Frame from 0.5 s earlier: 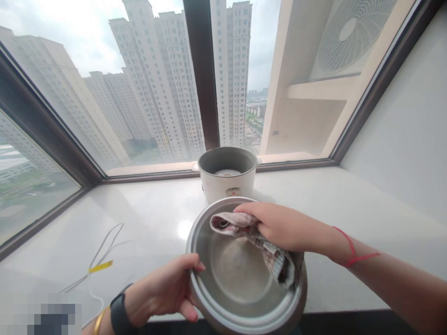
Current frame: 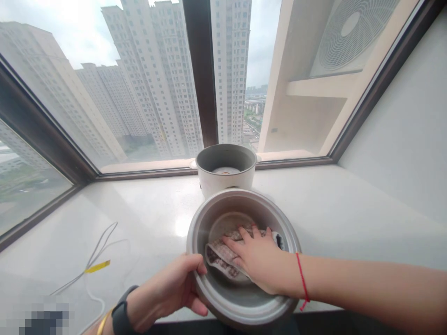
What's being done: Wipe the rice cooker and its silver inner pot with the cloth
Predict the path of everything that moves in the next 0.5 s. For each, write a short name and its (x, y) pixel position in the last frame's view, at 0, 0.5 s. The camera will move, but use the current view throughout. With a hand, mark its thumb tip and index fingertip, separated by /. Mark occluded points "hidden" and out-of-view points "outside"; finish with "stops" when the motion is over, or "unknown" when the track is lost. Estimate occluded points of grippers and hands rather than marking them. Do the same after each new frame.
pink checkered cloth: (234, 255) (235, 234)
right hand: (235, 258)/(222, 236) (230, 243)/(221, 238)

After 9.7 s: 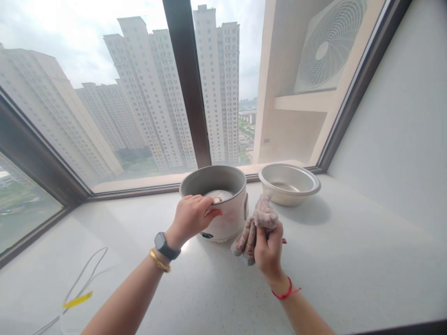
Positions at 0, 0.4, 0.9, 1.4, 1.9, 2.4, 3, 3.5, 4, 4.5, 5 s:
white rice cooker: (214, 203) (207, 194) (208, 202) (205, 197) (200, 202) (214, 220) (210, 210) (208, 205) (208, 208) (216, 211) (214, 214)
pink checkered cloth: (256, 226) (228, 211) (235, 182) (212, 213) (224, 193) (255, 195) (245, 232) (247, 222) (247, 188) (259, 219) (237, 267)
left hand: (220, 209)/(209, 210) (205, 195)/(201, 200) (196, 203)/(190, 211) (182, 199)/(180, 206) (169, 225)/(167, 227) (197, 240)/(192, 236) (176, 209)/(181, 197) (244, 214)/(234, 203) (226, 220)/(219, 218) (198, 221)/(193, 221) (178, 214)/(181, 214)
right hand: (257, 222)/(259, 217) (220, 224)/(221, 203) (239, 180)/(231, 173) (208, 231)/(196, 219) (233, 204)/(220, 186) (254, 192)/(249, 187) (248, 225)/(247, 219) (250, 217)/(248, 212) (241, 179)/(242, 180) (257, 205)/(256, 203) (241, 251)/(246, 238)

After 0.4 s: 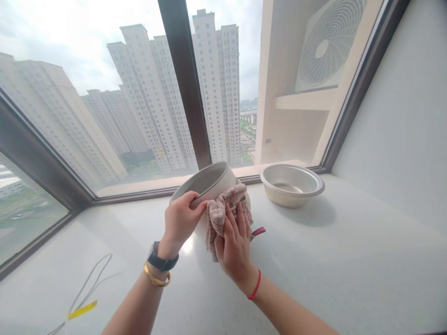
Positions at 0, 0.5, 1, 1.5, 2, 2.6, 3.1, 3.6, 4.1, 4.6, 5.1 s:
white rice cooker: (207, 197) (207, 205) (204, 200) (199, 206) (213, 224) (210, 213) (207, 208) (208, 211) (216, 215) stops
pink checkered cloth: (228, 214) (235, 185) (211, 216) (223, 197) (255, 197) (246, 235) (248, 225) (247, 190) (259, 222) (238, 272) (282, 244)
left hand: (204, 199)/(201, 203) (195, 206)/(189, 215) (181, 204)/(180, 210) (168, 230)/(166, 232) (196, 244)/(192, 241) (176, 213)/(181, 200) (243, 217)/(233, 206) (226, 223)/(219, 221) (198, 225)/(193, 225) (178, 218)/(181, 217) (235, 226)/(226, 220)
right hand: (220, 228)/(220, 206) (239, 183)/(231, 176) (208, 235)/(196, 223) (232, 207)/(219, 189) (254, 194)/(249, 189) (249, 228)/(248, 222) (251, 219)/(249, 214) (241, 181)/(242, 182) (257, 208)/(256, 206) (241, 255)/(246, 241) (291, 238)/(290, 233)

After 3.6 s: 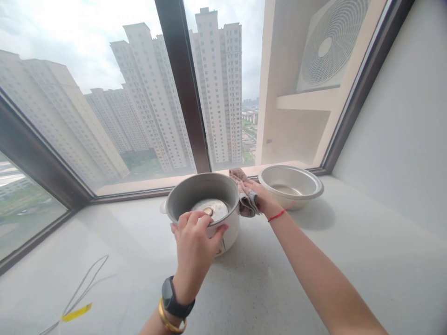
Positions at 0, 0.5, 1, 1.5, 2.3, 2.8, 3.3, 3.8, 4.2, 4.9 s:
white rice cooker: (204, 212) (212, 216) (210, 218) (209, 216) (208, 219) (204, 220) (204, 223) (214, 225) (208, 226) (206, 224)
pink checkered cloth: (244, 192) (253, 224) (230, 275) (277, 248) (210, 184) (229, 220) (249, 259) (296, 210) (209, 192) (177, 226)
left hand: (221, 225)/(214, 223) (192, 227)/(188, 226) (173, 218)/(177, 218) (230, 228)/(221, 222) (182, 244)/(175, 244) (177, 247)/(171, 250) (197, 244)/(188, 242) (200, 249)/(206, 245) (182, 239)/(156, 211) (193, 230)/(149, 210)
right hand: (238, 183)/(239, 183) (252, 211)/(253, 208) (235, 258)/(241, 244) (287, 242)/(286, 236) (212, 176)/(208, 177) unknown

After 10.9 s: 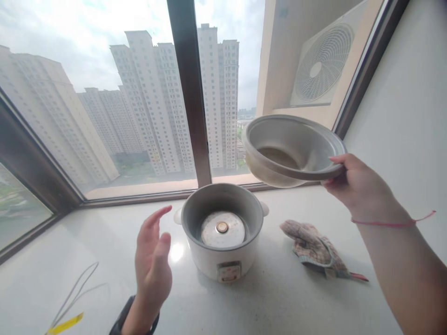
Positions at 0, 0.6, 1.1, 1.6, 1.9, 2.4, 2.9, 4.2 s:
silver inner pot: (293, 151) (222, 211) (223, 217) (229, 208) (265, 179) (291, 176) (296, 173) (297, 174)
white rice cooker: (222, 233) (222, 233) (222, 233) (230, 234) (264, 199) (290, 194) (295, 189) (294, 193)
pink checkered cloth: (316, 248) (316, 248) (316, 248) (316, 248) (316, 248) (316, 248) (316, 248) (228, 294)
left hand: (166, 227)/(165, 210) (186, 202)/(178, 217) (187, 211)/(174, 227) (186, 203)/(204, 205) (216, 182)/(235, 181) (253, 176)/(268, 174) (255, 177)/(267, 175) (210, 266)/(204, 255)
right hand: (321, 159)/(327, 158) (255, 198)/(263, 207) (259, 201)/(264, 199) (273, 199)/(255, 194) (303, 167)/(281, 172) (327, 166)/(301, 174) unknown

